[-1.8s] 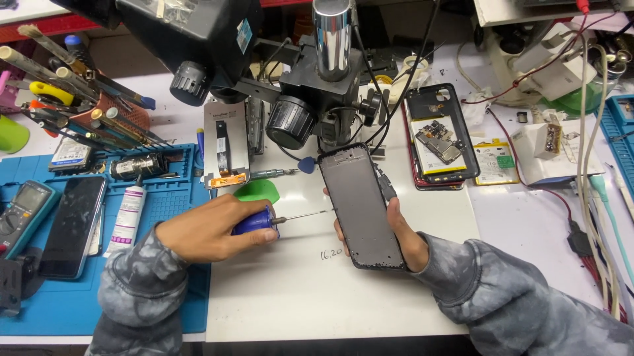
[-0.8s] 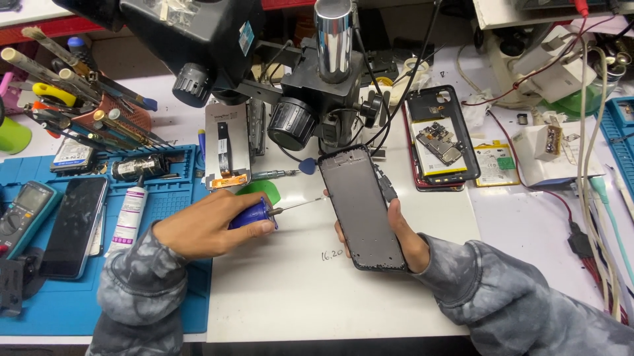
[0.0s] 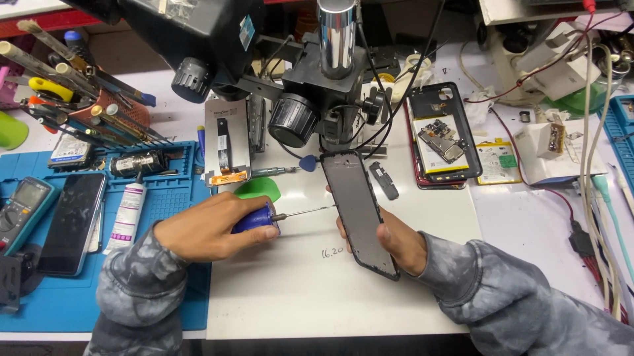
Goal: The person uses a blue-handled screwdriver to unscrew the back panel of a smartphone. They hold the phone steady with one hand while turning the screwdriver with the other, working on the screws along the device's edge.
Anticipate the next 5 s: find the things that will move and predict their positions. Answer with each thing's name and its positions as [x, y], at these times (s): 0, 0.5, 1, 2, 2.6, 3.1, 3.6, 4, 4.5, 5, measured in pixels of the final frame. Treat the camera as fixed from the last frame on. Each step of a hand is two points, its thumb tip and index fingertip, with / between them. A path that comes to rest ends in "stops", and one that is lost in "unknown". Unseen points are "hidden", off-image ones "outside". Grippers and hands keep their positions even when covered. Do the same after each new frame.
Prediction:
blue-handled screwdriver: [259, 218] [254, 211] [259, 218] [249, 206] [249, 208] [252, 211] [248, 208] [252, 211] [245, 205] [244, 202]
left hand: [278, 229]/[265, 223] [274, 223]/[264, 220] [278, 228]/[265, 226] [270, 214]/[259, 207] [270, 218]/[260, 213] [269, 213]/[259, 208] [270, 217]/[259, 203] [267, 215]/[260, 206] stops
right hand: [384, 218]/[334, 233] [374, 236]/[335, 232] [392, 197]/[333, 220] [399, 204]/[335, 232] [398, 209]/[337, 235] [395, 212]/[337, 236] [390, 216]/[336, 231] [386, 220]/[337, 237] [383, 224]/[340, 243] [380, 230]/[339, 241]

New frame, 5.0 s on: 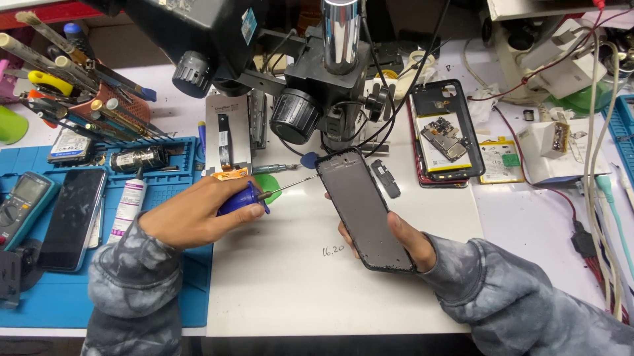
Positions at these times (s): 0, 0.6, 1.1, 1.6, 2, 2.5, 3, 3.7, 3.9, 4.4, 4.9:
gray smartphone body with black edges: [365, 211] [364, 211] [363, 213] [362, 213] [363, 212] [364, 210] [368, 210] [373, 207] [371, 219] [374, 220] [377, 215]
left hand: [267, 207]/[259, 200] [262, 202]/[254, 191] [265, 208]/[256, 199] [259, 199]/[253, 193] [268, 211]/[256, 193] [261, 202]/[253, 191] [261, 202]/[251, 189] [260, 195]/[250, 183] [263, 196]/[250, 185] [255, 201]/[254, 191] [261, 206]/[259, 199]
right hand: [383, 228]/[340, 238] [397, 218]/[331, 226] [386, 223]/[333, 228] [385, 219]/[339, 241] [383, 219]/[337, 235] [388, 215]/[333, 229] [396, 207]/[333, 234] [402, 181]/[331, 232] [403, 173]/[333, 230] [396, 209]/[344, 237] [395, 189]/[338, 231]

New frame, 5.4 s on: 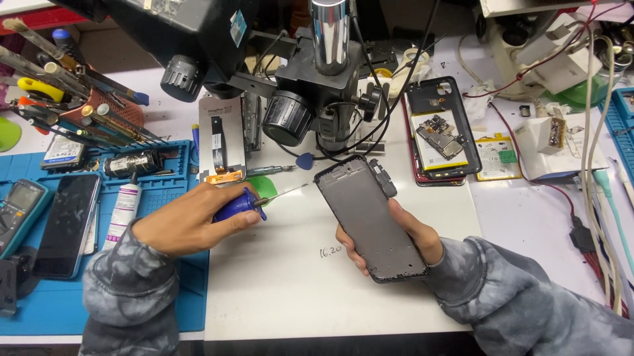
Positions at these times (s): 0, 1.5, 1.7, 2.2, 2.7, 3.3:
left hand: [262, 214]/[255, 202] [265, 218]/[258, 204] [264, 218]/[255, 204] [259, 228]/[259, 201] [259, 225]/[262, 201] [264, 223]/[261, 214]
right hand: [384, 194]/[328, 233] [394, 198]/[335, 223] [394, 197]/[336, 221] [391, 197]/[335, 222] [397, 194]/[338, 217] [391, 196]/[331, 218]

